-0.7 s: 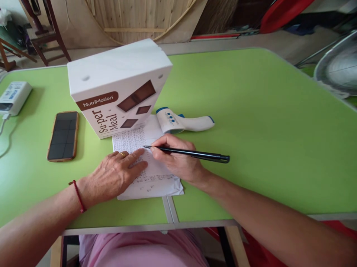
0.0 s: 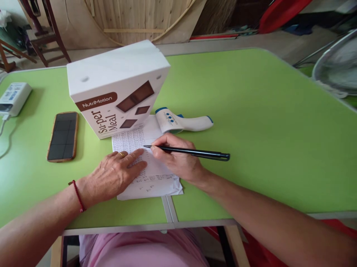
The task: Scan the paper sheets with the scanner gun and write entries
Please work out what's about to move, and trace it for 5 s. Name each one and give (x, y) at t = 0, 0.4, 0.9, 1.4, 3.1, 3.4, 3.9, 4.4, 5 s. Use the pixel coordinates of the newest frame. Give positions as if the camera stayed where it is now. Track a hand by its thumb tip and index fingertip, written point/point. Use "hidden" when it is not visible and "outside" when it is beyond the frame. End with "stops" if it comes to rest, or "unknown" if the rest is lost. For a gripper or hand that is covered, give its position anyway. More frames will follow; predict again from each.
black pen: (187, 151) (187, 151) (191, 149) (190, 150) (171, 159) (166, 160) stops
white NutriMotion Super Meal box: (119, 93) (119, 93) (119, 93) (119, 93) (119, 93) (119, 93) (116, 95) (127, 110) (128, 111)
white and blue scanner gun: (182, 122) (182, 122) (182, 122) (182, 122) (182, 122) (182, 122) (174, 122) (190, 162) (153, 167)
left hand: (136, 169)/(141, 165) (136, 168)/(141, 166) (136, 169)/(140, 165) (137, 169)/(141, 165) (139, 169)/(140, 168) (117, 139)/(87, 126) (112, 126)/(94, 105) (112, 129)/(105, 120) (123, 137)/(115, 122)
right hand: (154, 146)/(155, 151) (154, 145)/(155, 150) (156, 145)/(158, 149) (156, 145)/(158, 150) (165, 142)/(150, 139) (176, 142)/(155, 139) (175, 128)/(170, 114) (163, 185)/(163, 176) (146, 184)/(146, 180)

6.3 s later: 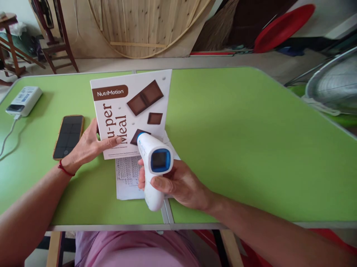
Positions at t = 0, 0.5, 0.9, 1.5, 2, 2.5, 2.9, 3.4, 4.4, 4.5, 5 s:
black pen: (165, 164) (165, 164) (165, 164) (165, 164) (200, 157) (187, 154) (182, 155) (183, 156) (186, 154) (185, 154) (189, 153)
white NutriMotion Super Meal box: (132, 115) (135, 114) (123, 102) (120, 101) stops
white and blue scanner gun: (154, 166) (175, 150) (173, 135) (184, 132) stops
left hand: (121, 141)/(116, 126) (119, 134)/(113, 121) (112, 132)/(101, 109) (117, 144)/(115, 135) (141, 181)/(140, 164) stops
right hand: (150, 182)/(146, 178) (165, 169)/(164, 161) (174, 142)/(167, 131) (161, 150)/(146, 153) (168, 149)/(171, 148) (155, 150)/(158, 152) (153, 150)/(157, 154) (154, 151)/(157, 154) (155, 150)/(159, 153) (155, 150)/(159, 153) (159, 149)/(163, 153)

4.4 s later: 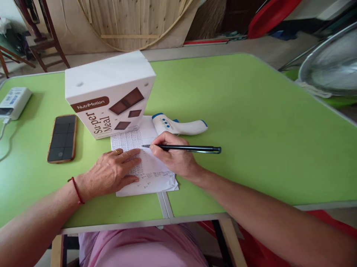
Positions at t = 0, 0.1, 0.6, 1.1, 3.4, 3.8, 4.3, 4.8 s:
black pen: (181, 148) (180, 148) (185, 147) (183, 146) (159, 158) (160, 162) stops
white NutriMotion Super Meal box: (110, 98) (110, 98) (110, 98) (110, 98) (112, 100) (116, 110) (122, 115) (124, 114)
white and blue scanner gun: (177, 126) (177, 126) (177, 126) (177, 126) (177, 126) (177, 126) (169, 126) (213, 130)
left hand: (138, 177)/(138, 162) (138, 177)/(138, 162) (137, 177)/(138, 162) (137, 177)/(137, 162) (111, 132)/(93, 110) (107, 132)/(103, 116) (112, 136)/(108, 119) (112, 137)/(110, 124)
right hand: (151, 146)/(155, 149) (151, 146)/(155, 149) (155, 145)/(158, 149) (155, 144)/(158, 148) (149, 158)/(145, 145) (153, 156)/(148, 146) (173, 134)/(165, 118) (174, 156)/(175, 147)

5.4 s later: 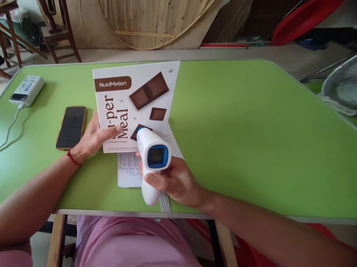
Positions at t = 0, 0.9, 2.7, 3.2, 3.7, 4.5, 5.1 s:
black pen: (165, 159) (165, 159) (165, 159) (165, 159) (182, 155) (191, 148) (189, 148)
white NutriMotion Super Meal box: (136, 108) (136, 109) (127, 94) (128, 91) stops
white and blue scanner gun: (153, 162) (152, 163) (178, 129) (187, 127) stops
left hand: (123, 128)/(119, 116) (124, 129)/(121, 118) (115, 124)/(106, 104) (131, 146)/(130, 142) (140, 172)/(139, 155) stops
right hand: (141, 177)/(148, 173) (140, 175)/(150, 176) (181, 137)/(174, 126) (167, 140)/(149, 145) (166, 143)/(164, 145) (159, 142)/(163, 147) (158, 143)/(162, 147)

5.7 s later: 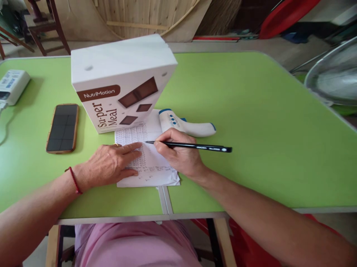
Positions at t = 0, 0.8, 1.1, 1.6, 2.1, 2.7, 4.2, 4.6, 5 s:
black pen: (189, 145) (190, 144) (191, 144) (195, 142) (196, 143) (192, 143) (160, 160) stops
white NutriMotion Super Meal box: (123, 87) (123, 87) (123, 87) (123, 87) (123, 87) (123, 87) hidden (142, 103) (137, 102)
white and blue scanner gun: (185, 126) (185, 126) (185, 126) (185, 126) (185, 126) (185, 126) (175, 125) (224, 124) (159, 159)
right hand: (156, 142)/(160, 147) (157, 141)/(162, 146) (158, 142)/(162, 146) (161, 140)/(164, 145) (162, 140)/(166, 145) (161, 140)/(163, 146) (177, 134)/(173, 119) (187, 144)/(192, 137) (150, 175)/(153, 169)

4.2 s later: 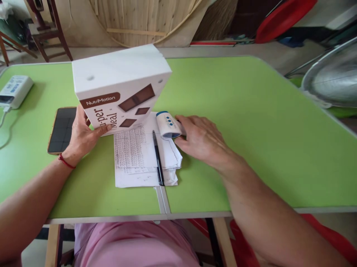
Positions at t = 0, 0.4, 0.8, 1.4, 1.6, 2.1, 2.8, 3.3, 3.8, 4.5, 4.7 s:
white NutriMotion Super Meal box: hidden (141, 106) (136, 105) (135, 105) (135, 105) (135, 105) (135, 105) (135, 105) (135, 105) (135, 104) (133, 98)
white and blue scanner gun: (173, 127) (216, 124) (157, 158) (155, 160) (156, 160) (156, 160) (156, 160) (156, 160) (155, 160) (160, 158) (207, 115)
right hand: (176, 135)/(171, 121) (183, 144)/(188, 138) (149, 174)/(152, 169) (147, 174)/(151, 175) (148, 174)/(150, 175) (149, 174)/(149, 174) (149, 175)/(153, 174) (149, 175)/(151, 174) (148, 177)/(150, 173) (153, 172)/(155, 171) (183, 137)/(187, 137)

